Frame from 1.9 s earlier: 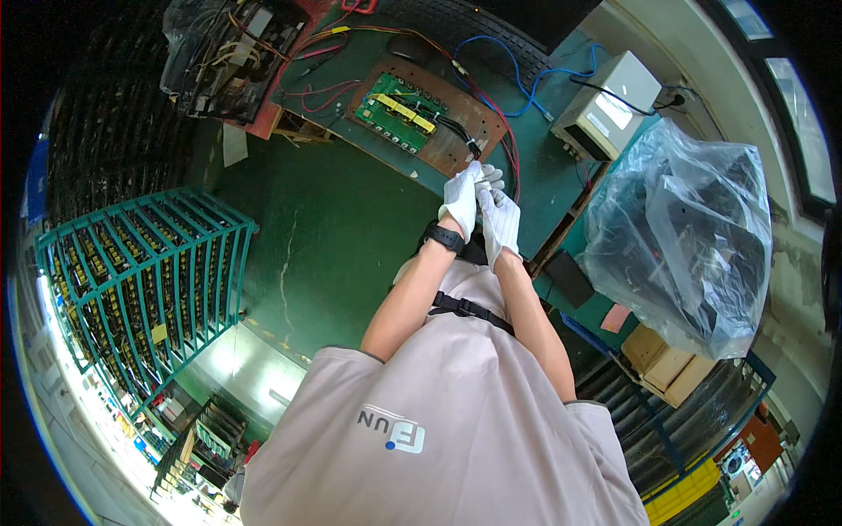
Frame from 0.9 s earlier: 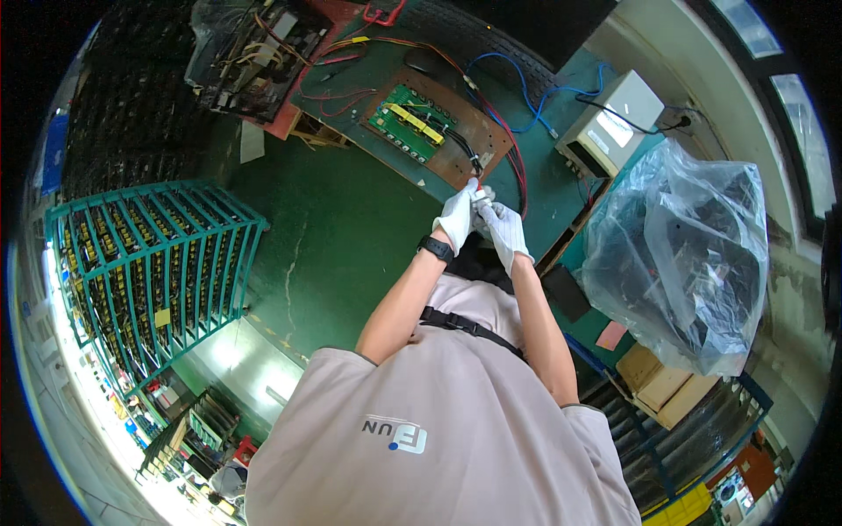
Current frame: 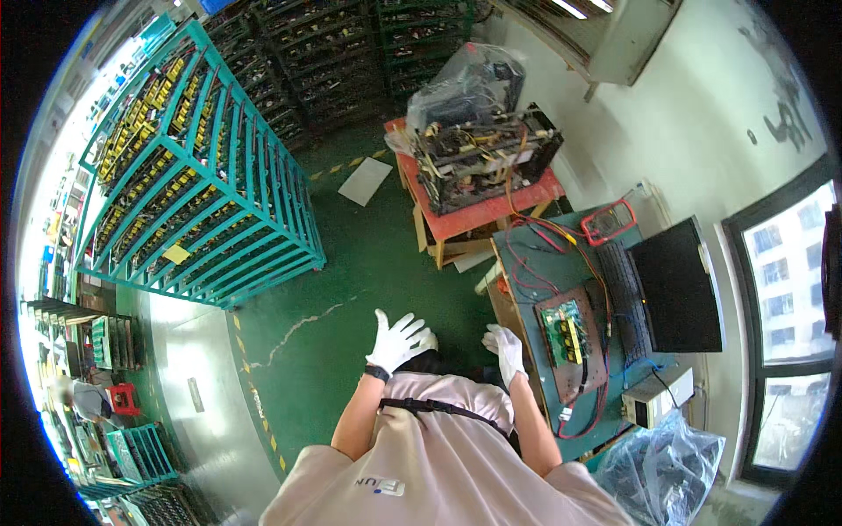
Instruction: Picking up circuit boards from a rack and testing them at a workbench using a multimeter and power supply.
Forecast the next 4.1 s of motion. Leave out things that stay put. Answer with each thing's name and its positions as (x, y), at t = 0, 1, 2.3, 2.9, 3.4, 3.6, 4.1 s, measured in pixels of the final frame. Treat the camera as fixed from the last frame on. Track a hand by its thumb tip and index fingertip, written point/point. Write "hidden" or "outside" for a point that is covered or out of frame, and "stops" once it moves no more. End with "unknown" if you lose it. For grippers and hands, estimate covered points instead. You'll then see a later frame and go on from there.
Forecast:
left hand: (383, 318)/(418, 317) (362, 183)/(367, 181) (448, 145)/(447, 137) (450, 142)/(446, 136) (452, 140)/(445, 132) (453, 139)/(445, 132) (449, 133)/(437, 130)
right hand: (499, 328)/(490, 326) (453, 136)/(457, 138) (356, 328)/(356, 330) (368, 354)/(364, 346) (361, 368)/(358, 359) (366, 365)/(361, 357) (420, 404)/(414, 398)

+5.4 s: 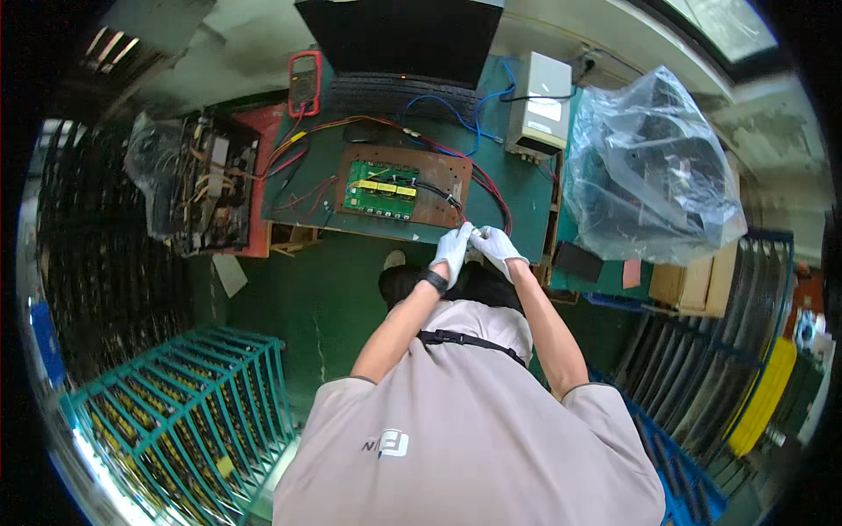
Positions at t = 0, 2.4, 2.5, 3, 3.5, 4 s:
green circuit board with yellow transformers: (383, 189) (377, 174) (347, 183) (252, 344) (236, 433) (246, 504)
left hand: (462, 225)/(470, 233) (365, 368)/(373, 356) (360, 364)/(368, 351) (265, 361)/(258, 341) (242, 424)/(238, 418) (273, 516)/(243, 505)
right hand: (466, 235)/(472, 245) (392, 178)/(397, 157) (374, 182)/(374, 154) (247, 331)/(231, 332) (214, 430)/(220, 445) (219, 501)/(216, 514)

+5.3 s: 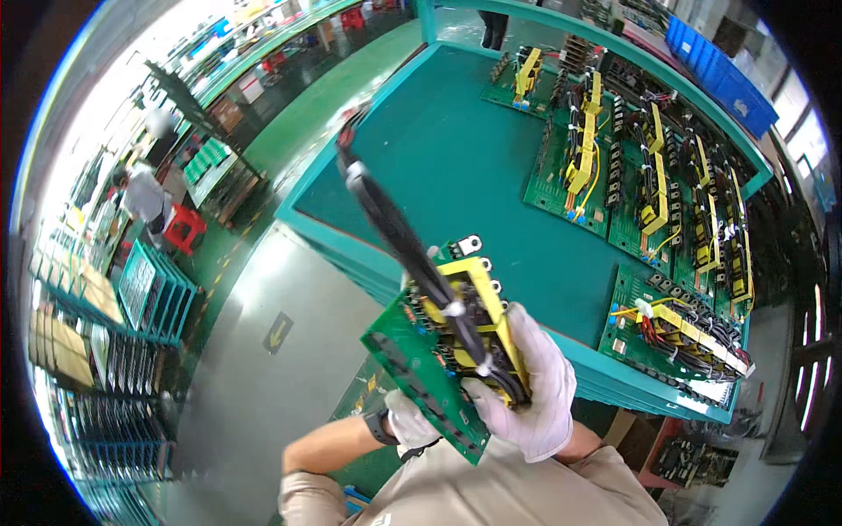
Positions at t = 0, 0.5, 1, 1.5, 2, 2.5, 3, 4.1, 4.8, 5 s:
green circuit board with yellow transformers: (447, 352) (469, 226) (443, 130) (469, 126) (484, 135) (479, 122) (491, 125) stops
left hand: (423, 377)/(467, 307) (400, 200)/(469, 157) (445, 68)/(462, 64) (503, 56)/(513, 56) (515, 58)/(525, 60) (491, 62)/(507, 57) (434, 160)/(471, 98) (441, 158)/(474, 102) stops
right hand: (465, 387)/(513, 310) (488, 260)/(542, 204) (477, 146)/(487, 101) (492, 134)/(499, 91) (500, 144)/(514, 103) (484, 159)/(514, 115) (486, 171)/(481, 127) (490, 198)/(484, 143) (492, 189)/(480, 140) (493, 188)/(481, 138)

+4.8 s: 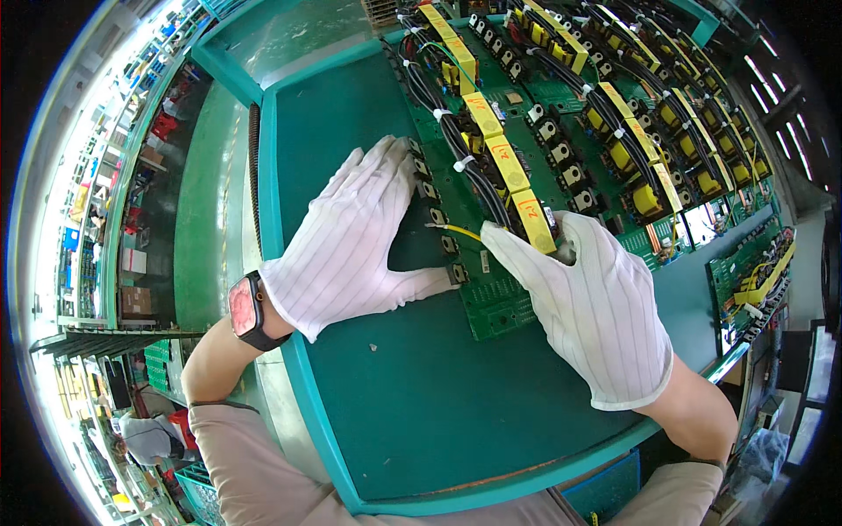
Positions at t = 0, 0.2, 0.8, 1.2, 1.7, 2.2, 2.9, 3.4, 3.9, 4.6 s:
green circuit board with yellow transformers: (503, 197) (507, 196) (511, 199) (513, 196) (514, 211) (515, 213) (510, 235) stops
left hand: (442, 276)/(405, 161) (443, 272)/(409, 158) (441, 272)/(403, 154) (442, 274)/(406, 152) (444, 276)/(401, 159) (442, 279)/(402, 160) (428, 263)/(400, 148) (232, 296)/(236, 275) (433, 430)/(427, 420) (580, 380)/(564, 381)
right hand: (558, 289)/(501, 235) (558, 286)/(501, 231) (557, 287)/(501, 229) (552, 288)/(501, 234) (501, 388)/(522, 382) (507, 379)/(521, 379) (518, 376)/(533, 357) (603, 441)/(638, 409) (634, 440)/(627, 440) (552, 489)/(553, 483)

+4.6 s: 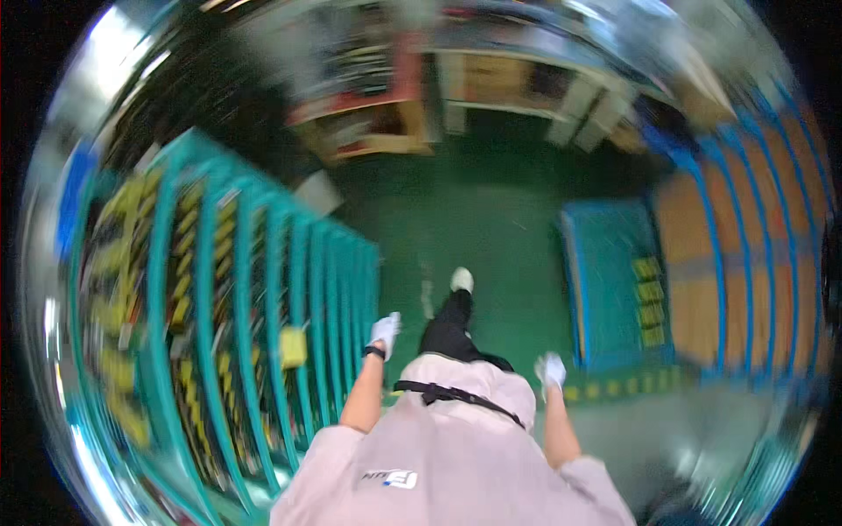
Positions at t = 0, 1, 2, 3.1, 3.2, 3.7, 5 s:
green circuit board with yellow transformers: (646, 268) (646, 268) (666, 296) (605, 254) (605, 252) (615, 228) (634, 95)
left hand: (395, 312)/(399, 324) (558, 231)/(549, 235) (584, 308)/(571, 312) (608, 227)/(615, 230) (607, 221)/(618, 227) (616, 199)/(613, 181) (613, 76)/(627, 98)
right hand: (544, 356)/(540, 352) (581, 383)/(575, 385) (674, 288)/(676, 293) (623, 240)/(613, 239) (628, 235)/(616, 235) (656, 229)/(646, 193) (651, 92)/(645, 83)

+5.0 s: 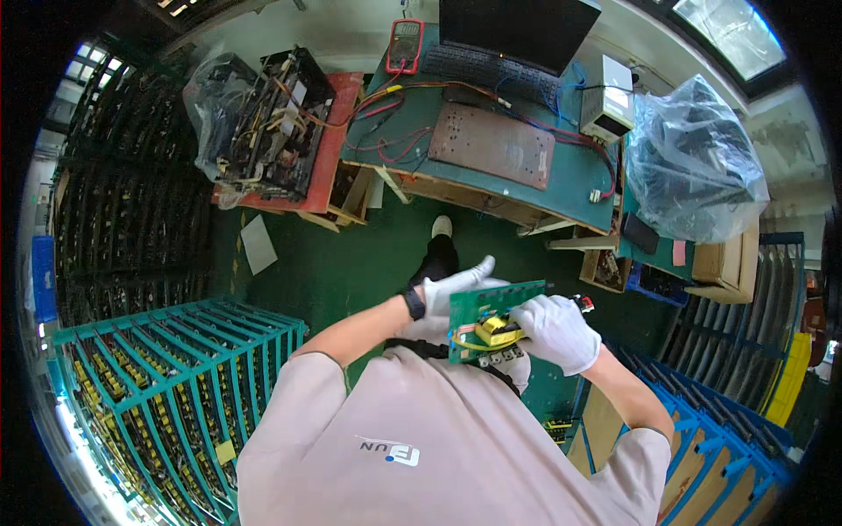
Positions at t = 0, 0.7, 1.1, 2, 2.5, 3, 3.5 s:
green circuit board with yellow transformers: (495, 323) (464, 89) (452, 80) (445, 83) (445, 84) (452, 83) (489, 65)
left hand: (490, 261)/(506, 291) (434, 142)/(443, 120) (434, 146)/(443, 127) (435, 146)/(445, 127) (436, 149)/(446, 128) (433, 148)/(443, 128) (428, 144)/(438, 123)
right hand: (524, 333)/(521, 317) (500, 168)/(508, 156) (486, 157)/(493, 144) (488, 155)/(493, 142) (488, 161)/(494, 148) (487, 162)/(493, 150) (486, 159)/(490, 133)

